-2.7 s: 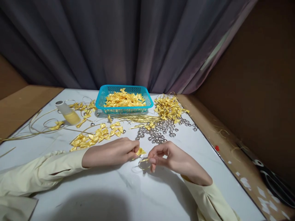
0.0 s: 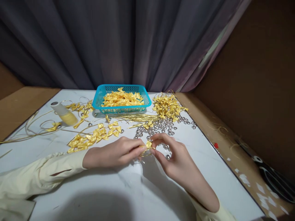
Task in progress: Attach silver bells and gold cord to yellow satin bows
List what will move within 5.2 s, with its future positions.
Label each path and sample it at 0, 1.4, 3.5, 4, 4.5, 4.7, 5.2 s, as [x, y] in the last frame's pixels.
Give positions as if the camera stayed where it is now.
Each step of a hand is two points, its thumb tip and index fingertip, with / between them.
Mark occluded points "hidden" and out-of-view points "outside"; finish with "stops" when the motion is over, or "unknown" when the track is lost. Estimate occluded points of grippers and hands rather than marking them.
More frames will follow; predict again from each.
yellow satin bow: [148, 146] [148, 147] [149, 156] [140, 130] [144, 146] [136, 152] [129, 180]
left hand: [145, 149]/[142, 158] [144, 149]/[143, 155] [140, 163]/[139, 168] [136, 137]/[132, 144] [142, 148]/[134, 156] [134, 155]/[127, 162] [126, 187]/[118, 193]
right hand: [154, 149]/[150, 143] [152, 147]/[151, 144] [173, 148]/[157, 146] unknown

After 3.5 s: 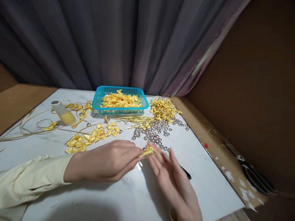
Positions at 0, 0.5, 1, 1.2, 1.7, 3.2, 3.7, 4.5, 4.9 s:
yellow satin bow: [147, 152] [139, 129] [142, 144] [134, 150] [128, 175] [132, 192] [132, 188] [130, 178] [129, 178]
silver bell: hidden hidden hidden hidden hidden [130, 181] [129, 183] [126, 175] [127, 175]
left hand: [139, 158]/[137, 164] [135, 135]/[131, 142] [140, 146]/[133, 154] [133, 152]/[126, 159] [126, 181]/[118, 188] [125, 201]/[119, 209] [124, 200]/[124, 201] [119, 185]/[115, 189] [121, 185]/[118, 187]

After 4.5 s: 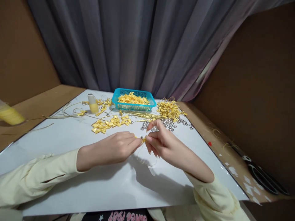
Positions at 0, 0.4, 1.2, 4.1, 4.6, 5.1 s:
yellow satin bow: [144, 140] [144, 139] [145, 136] [137, 137] [138, 138] [140, 144]
gold cord loop: hidden hidden hidden [141, 139] [141, 140] [143, 147]
needle with yellow thread: hidden hidden [144, 147] hidden hidden [194, 177]
left hand: [137, 145]/[132, 151] [138, 144]/[134, 150] [140, 143]/[139, 145] [138, 135]/[135, 142] [139, 137]/[135, 144] [140, 144]/[135, 152]
right hand: [148, 139]/[149, 134] [150, 140]/[147, 133] [147, 141]/[145, 141] unknown

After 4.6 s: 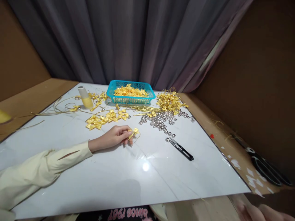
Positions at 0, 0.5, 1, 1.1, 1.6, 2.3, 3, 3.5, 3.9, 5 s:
yellow satin bow: [134, 133] [136, 140] [136, 141] [137, 140] [137, 141] [137, 141] [136, 141] [136, 141] [137, 141] [139, 163]
gold cord loop: [137, 136] [140, 143] [140, 144] [140, 144] [141, 144] [140, 144] [140, 144] [140, 144] [140, 144] [140, 170]
needle with yellow thread: hidden [195, 173] [188, 170] [187, 170] [174, 162] [173, 160] [174, 167] [175, 168] [177, 170] [146, 163]
left hand: [135, 132]/[131, 140] [136, 140]/[132, 148] [137, 140]/[132, 149] [137, 140]/[132, 149] [137, 141]/[132, 149] [137, 140]/[132, 150] [137, 140]/[132, 149] [136, 140]/[132, 149] [136, 140]/[132, 149] [139, 163]/[139, 172]

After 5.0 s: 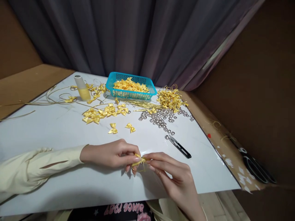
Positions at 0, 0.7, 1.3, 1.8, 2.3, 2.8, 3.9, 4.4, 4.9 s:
yellow satin bow: [140, 160] [141, 150] [133, 127] [123, 115] [141, 145] [142, 147] [142, 148] [142, 151] [141, 153]
gold cord loop: [140, 167] [146, 155] [138, 130] [130, 115] [147, 150] [147, 151] [146, 153] [133, 157] [131, 159]
silver bell: hidden hidden hidden hidden [141, 148] [142, 151] [141, 152] [141, 154] [141, 158]
needle with yellow thread: [147, 161] [153, 156] [153, 155] [153, 155] [152, 155] [146, 155] [147, 154] [147, 155] [147, 156]
left hand: [139, 160]/[139, 169] [139, 151]/[138, 159] [134, 127]/[132, 135] [129, 114]/[126, 122] [141, 144]/[136, 153] [140, 145]/[136, 153] [140, 147]/[136, 155] [140, 149]/[135, 157] [140, 151]/[135, 159]
right hand: [153, 165]/[142, 167] [160, 159]/[153, 162] outside unknown

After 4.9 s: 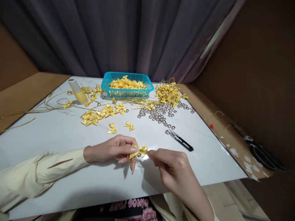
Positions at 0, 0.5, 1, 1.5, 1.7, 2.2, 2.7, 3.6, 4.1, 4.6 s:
yellow satin bow: [140, 150] [140, 151] [139, 148] [139, 150] [138, 147] [137, 146] stops
gold cord loop: [130, 157] [130, 158] [129, 154] [128, 155] [128, 153] [127, 152] stops
silver bell: [140, 155] [139, 156] [139, 152] [138, 155] [137, 152] stops
needle with yellow thread: [147, 153] [146, 153] [146, 150] [146, 149] [145, 147] [143, 147] [143, 147] stops
left hand: [138, 148]/[134, 157] [139, 150]/[134, 158] [137, 145]/[133, 153] [137, 148]/[132, 154] [136, 146]/[132, 152] [135, 144]/[130, 151] stops
right hand: [161, 160]/[146, 163] [160, 159]/[149, 169] [157, 152]/[144, 158] [162, 155]/[150, 163] [161, 153]/[149, 159] [155, 150]/[144, 156] [157, 154]/[146, 159] [146, 150]/[146, 161] [144, 149]/[146, 160] [143, 148]/[145, 158]

